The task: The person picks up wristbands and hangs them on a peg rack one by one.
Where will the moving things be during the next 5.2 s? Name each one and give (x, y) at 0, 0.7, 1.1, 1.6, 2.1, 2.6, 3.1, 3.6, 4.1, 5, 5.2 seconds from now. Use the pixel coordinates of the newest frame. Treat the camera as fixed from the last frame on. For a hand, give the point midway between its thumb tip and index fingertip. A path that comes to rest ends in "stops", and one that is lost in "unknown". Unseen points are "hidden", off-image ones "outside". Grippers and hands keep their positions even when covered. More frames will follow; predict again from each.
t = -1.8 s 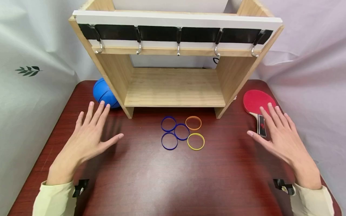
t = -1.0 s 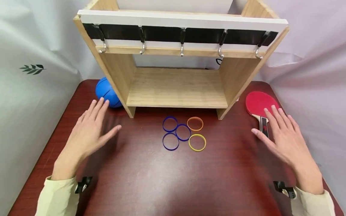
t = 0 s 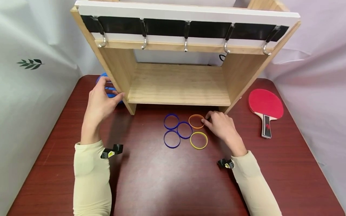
orange wristband: (197, 121) (196, 121) (198, 119) (192, 117) (137, 92) (105, 56) (109, 58) stops
yellow wristband: (199, 140) (199, 140) (199, 140) (199, 140) (199, 140) (199, 140) (199, 140) (199, 140) (199, 141) (200, 128) (201, 128)
right hand: (203, 120) (201, 120) (201, 117) (194, 114) (144, 87) (117, 55) (127, 62) (181, 113) (202, 136) (202, 127) (203, 128)

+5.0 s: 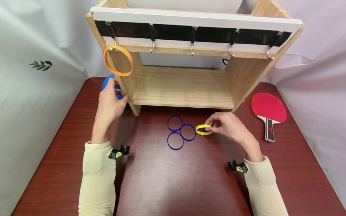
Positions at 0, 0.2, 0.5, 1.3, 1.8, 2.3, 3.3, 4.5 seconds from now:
yellow wristband: (204, 130) (204, 130) (199, 126) (157, 60) (153, 61) stops
blue wristband: (188, 133) (188, 133) (188, 133) (188, 133) (188, 133) (188, 133) (193, 126) (186, 83)
right hand: (206, 129) (206, 129) (201, 125) (170, 61) (177, 71) (191, 117) (193, 122) (200, 82)

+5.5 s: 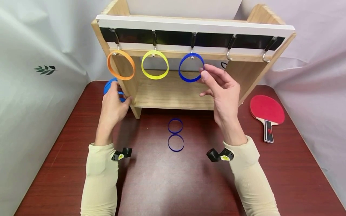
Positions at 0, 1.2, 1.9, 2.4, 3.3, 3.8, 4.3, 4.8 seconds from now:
blue wristband: (175, 126) (177, 126) (186, 126) (188, 129) (193, 109) (232, 64) (225, 69) (224, 70)
right hand: (204, 70) (182, 124) (188, 124) (190, 127) (203, 106) (242, 70) (237, 72) (220, 87)

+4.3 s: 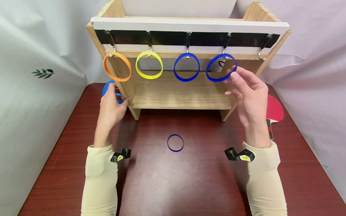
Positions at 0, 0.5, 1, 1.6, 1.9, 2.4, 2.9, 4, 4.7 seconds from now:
blue wristband: (175, 143) (175, 143) (175, 143) (175, 143) (175, 142) (183, 134) (183, 133) (204, 117) (261, 69)
right hand: (233, 71) (217, 86) (180, 129) (178, 139) (178, 139) (181, 129) (183, 131) (212, 113) (279, 66)

